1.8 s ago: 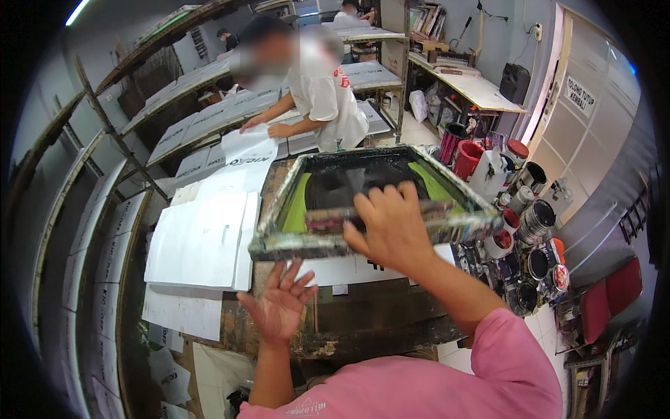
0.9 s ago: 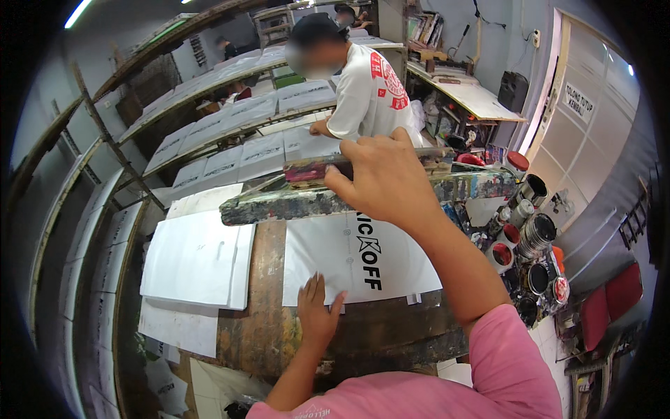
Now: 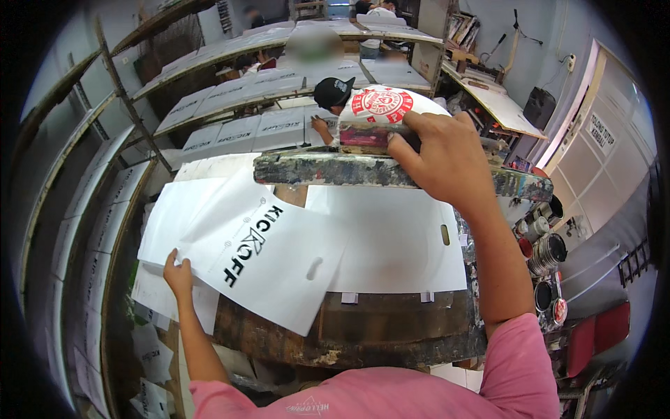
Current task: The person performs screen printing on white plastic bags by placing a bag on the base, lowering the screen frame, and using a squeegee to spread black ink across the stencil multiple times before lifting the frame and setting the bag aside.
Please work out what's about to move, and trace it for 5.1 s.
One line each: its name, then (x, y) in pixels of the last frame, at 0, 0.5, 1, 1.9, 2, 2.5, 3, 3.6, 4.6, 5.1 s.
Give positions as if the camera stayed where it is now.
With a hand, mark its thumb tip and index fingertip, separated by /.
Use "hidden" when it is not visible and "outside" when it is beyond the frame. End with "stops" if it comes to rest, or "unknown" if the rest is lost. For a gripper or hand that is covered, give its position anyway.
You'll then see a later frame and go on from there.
screen printing frame with green mesh: (403, 173) (391, 188) (376, 242) (375, 237) (374, 236) (376, 230) (400, 213) (398, 163) (394, 157) (397, 185)
ink-stained wooden squeegee: (414, 139) (406, 154) (392, 288) (376, 169) (375, 161) (392, 261) (414, 216) (415, 127) (413, 122) (416, 173)
white plastic bag: (262, 249) (240, 263) (240, 263) (240, 263) (240, 263) (240, 263) (240, 263) hidden hidden hidden
white plastic bag: (389, 239) (389, 239) (389, 239) (389, 239) (389, 239) (389, 239) (389, 239) (389, 239) (241, 237) (208, 222)
left hand: (181, 262)/(171, 247) (326, 288)/(312, 248) (298, 309)/(328, 305) (283, 333)/(329, 324) (281, 334)/(327, 323) (284, 321)/(329, 315) (308, 292)/(324, 254) (358, 302)/(323, 277) (162, 250)/(157, 236) (289, 277)/(287, 240)
right hand: (399, 141)/(414, 136) (401, 158)/(414, 124) (384, 300)/(391, 286) (367, 172)/(377, 169) (369, 168)/(379, 165) (373, 265)/(386, 254) (390, 225)/(405, 207) (400, 129)/(418, 127) (404, 121)/(420, 123) (397, 181)/(413, 133)

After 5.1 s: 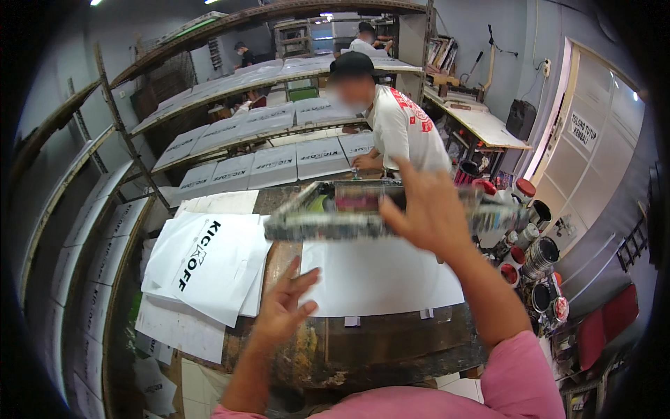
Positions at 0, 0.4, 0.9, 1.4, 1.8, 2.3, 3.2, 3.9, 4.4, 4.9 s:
screen printing frame with green mesh: (387, 212) (383, 260) (377, 266) (371, 263) (375, 262) (387, 251) (377, 175) (378, 183) (384, 182) (404, 204)
ink-stained wooden squeegee: (403, 199) (391, 322) (379, 250) (371, 202) (379, 270) (395, 244) (384, 147) (389, 151) (390, 153) (402, 176)
white plastic bag: (379, 278) (379, 278) (379, 278) (379, 278) (379, 278) (379, 278) (377, 260) (293, 283) (232, 276) (186, 267)
left hand: (295, 303)/(290, 270) (289, 334)/(318, 339) (293, 350)/(321, 356) (288, 357)/(328, 348) (287, 348)/(325, 342) (251, 320)/(305, 286) (348, 287)/(333, 273) (206, 303)/(198, 282) (196, 286)/(180, 270) (360, 311)/(341, 277)
right hand: (387, 208)/(398, 164) (376, 333)/(384, 319) (367, 261)/(370, 248) (358, 207)/(369, 202) (364, 278)/(376, 267) (379, 254)/(394, 239) (372, 141)/(396, 157) (378, 152)/(396, 147) (375, 152)/(395, 146) (375, 181)/(391, 159)

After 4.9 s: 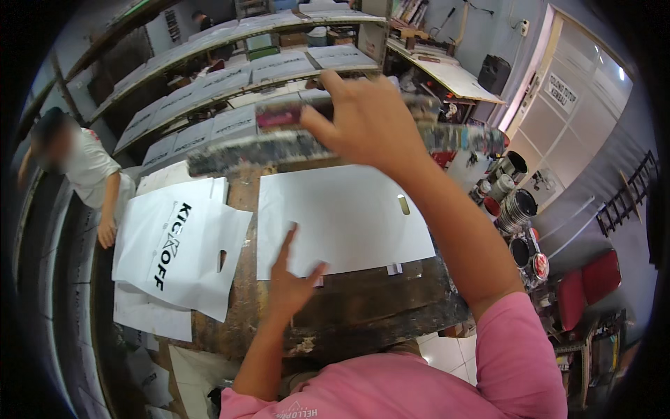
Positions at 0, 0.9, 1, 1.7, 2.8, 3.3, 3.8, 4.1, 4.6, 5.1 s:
screen printing frame with green mesh: (351, 141) (339, 216) (339, 215) (336, 210) (342, 154) (324, 115) (321, 136) (330, 144) (337, 208) (337, 213)
ink-stained wooden squeegee: (345, 110) (340, 208) (338, 199) (320, 166) (345, 120) (333, 85) (332, 100) (341, 109) (364, 255) (345, 231)
white plastic bag: (343, 220) (343, 220) (343, 220) (343, 220) (343, 220) (337, 214) (256, 246) (203, 265) (188, 267) (188, 267)
left hand: (314, 268)/(295, 231) (243, 316)/(279, 324) (242, 318)/(279, 323) (244, 324)/(281, 309) (312, 282)/(276, 260) (303, 224)/(280, 212) (182, 283)/(165, 269) (146, 297)/(127, 291) (235, 295)/(280, 281) (253, 309)/(288, 314)
right hand: (313, 117)/(333, 93) (328, 220)/(329, 206) (325, 211)/(328, 198) (304, 175)/(313, 167) (311, 125)/(338, 116) (310, 88)/(338, 86) (318, 102)/(340, 94) (319, 112)/(338, 99) (343, 268)/(349, 250) (335, 245)/(332, 226)

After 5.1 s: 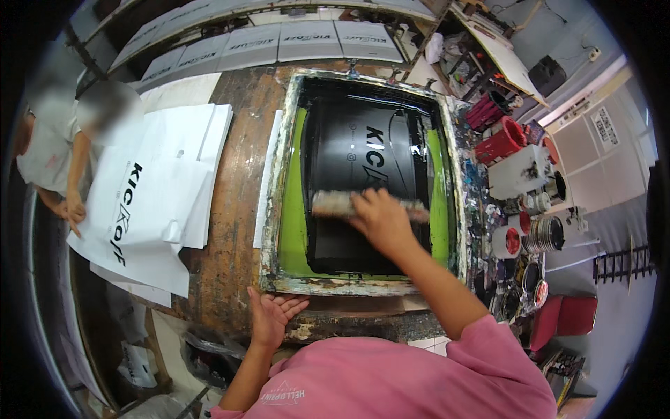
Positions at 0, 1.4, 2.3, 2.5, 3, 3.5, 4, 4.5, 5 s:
screen printing frame with green mesh: (364, 183) (382, 198) (428, 66) (429, 82) (416, 90) (386, 195) (368, 186) (361, 182) (367, 184)
ink-stained wooden squeegee: (370, 207) (408, 200) (456, 18) (456, 33) (447, 42) (398, 246) (369, 250) (371, 105) (372, 160)
white plastic bag: (434, 306) (434, 306) (372, 196) (355, 186) (210, 222) (160, 202) stops
left hand: (245, 286)/(281, 285) (204, 308)/(278, 237) (313, 205)/(283, 175) (260, 225)/(238, 198) (118, 227)/(103, 211) (197, 317)/(273, 257) (235, 285)/(280, 285) (235, 311)/(281, 292) (236, 302)/(286, 279)
right hand: (353, 220)/(355, 197) (392, 211)/(416, 189) (446, 13)/(458, 14) (446, 24)/(462, 31) (444, 38)/(458, 32) (377, 247)/(394, 205) (352, 263)/(356, 240) (353, 108)/(365, 103) (348, 162)/(363, 152)

